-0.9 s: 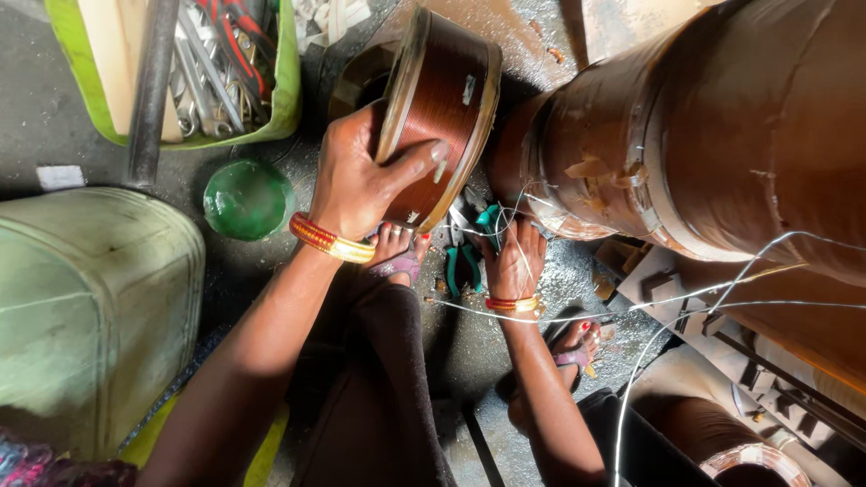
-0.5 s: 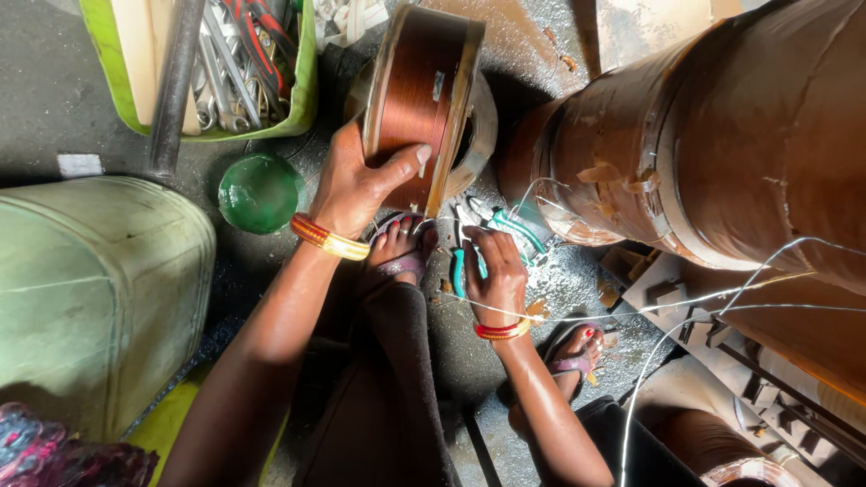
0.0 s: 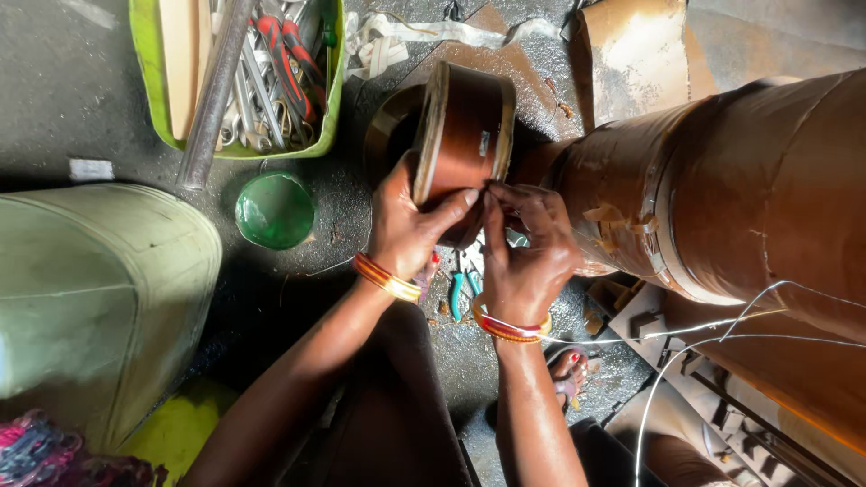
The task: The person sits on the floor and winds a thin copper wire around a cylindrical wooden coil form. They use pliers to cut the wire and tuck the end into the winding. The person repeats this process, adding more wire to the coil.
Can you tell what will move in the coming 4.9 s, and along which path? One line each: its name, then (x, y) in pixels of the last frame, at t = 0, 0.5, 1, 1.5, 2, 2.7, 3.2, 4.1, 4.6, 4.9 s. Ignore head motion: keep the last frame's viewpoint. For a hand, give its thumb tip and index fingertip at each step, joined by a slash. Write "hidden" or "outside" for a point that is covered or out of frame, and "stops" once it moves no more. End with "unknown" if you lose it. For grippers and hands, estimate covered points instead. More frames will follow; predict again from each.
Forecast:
spool of copper wire: (463, 138) (460, 142) (463, 145) (463, 150) (463, 157) (463, 151) stops
left hand: (473, 196)/(463, 171) (492, 208)/(455, 179) (492, 217)/(453, 185) (489, 221)/(463, 184) (481, 229)/(454, 184) (459, 212)/(456, 173) (462, 209)/(458, 175) stops
right hand: (495, 199)/(500, 184) (514, 200)/(522, 194) (491, 204)/(520, 196) (502, 208)/(519, 194) (498, 219)/(516, 208) (482, 206)/(495, 196) (488, 195)/(488, 197) (487, 216)/(480, 208) (505, 204)/(495, 209) (519, 205)/(506, 210)

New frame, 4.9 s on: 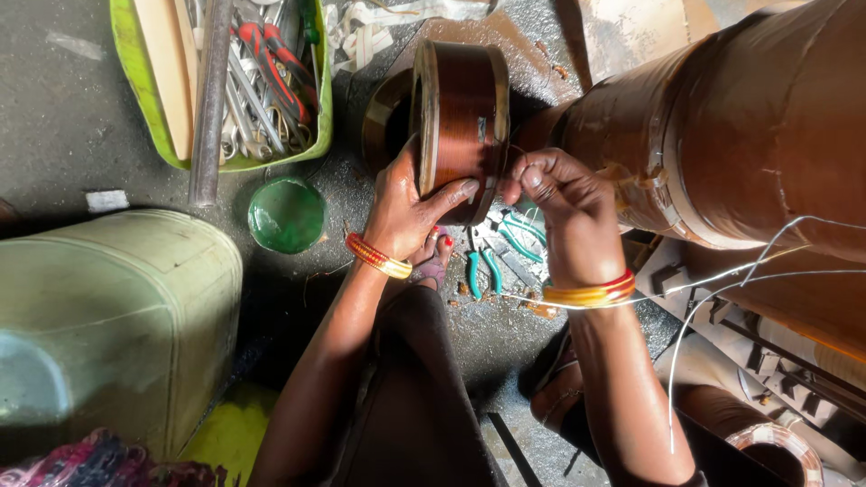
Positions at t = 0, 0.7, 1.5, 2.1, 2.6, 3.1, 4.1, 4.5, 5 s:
small metal knife: (520, 269) (520, 269) (485, 261) (508, 222) (537, 187) (533, 191) (462, 232) (431, 248) (458, 197)
left hand: (473, 187)/(459, 148) (468, 187)/(456, 141) (464, 233)/(471, 212) (435, 253)/(445, 230) (435, 257)/(449, 249) (427, 273)/(439, 260) (437, 273)/(451, 267) (436, 275)/(445, 273) (437, 278)/(445, 278)
right hand: (523, 175)/(511, 182) (539, 159)/(518, 165) (497, 260)/(503, 241) (523, 246)/(511, 241) (534, 229)/(529, 213) (524, 222)/(523, 215) (505, 243)/(504, 241) (501, 243)/(486, 225) (504, 230)/(492, 228)

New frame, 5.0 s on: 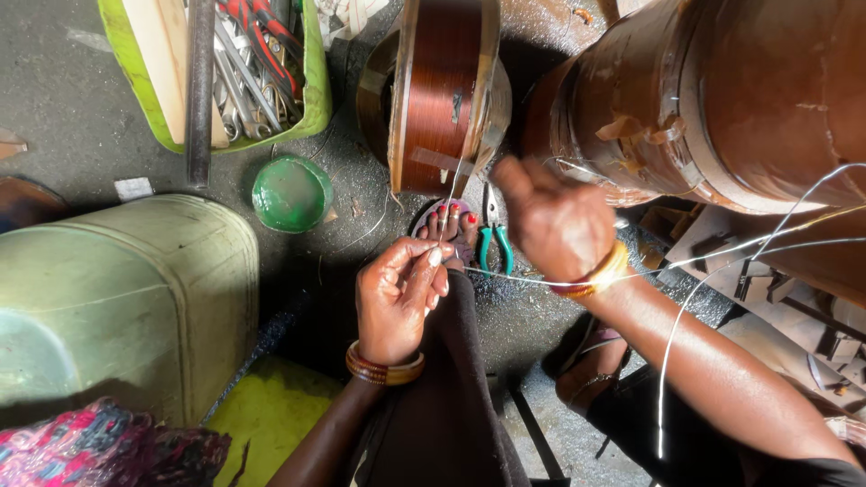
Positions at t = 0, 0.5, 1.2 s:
small metal knife: (460, 166) (433, 228) (430, 234)
right hand: (509, 200)/(496, 198) (502, 220)/(483, 200) (503, 232)/(483, 213)

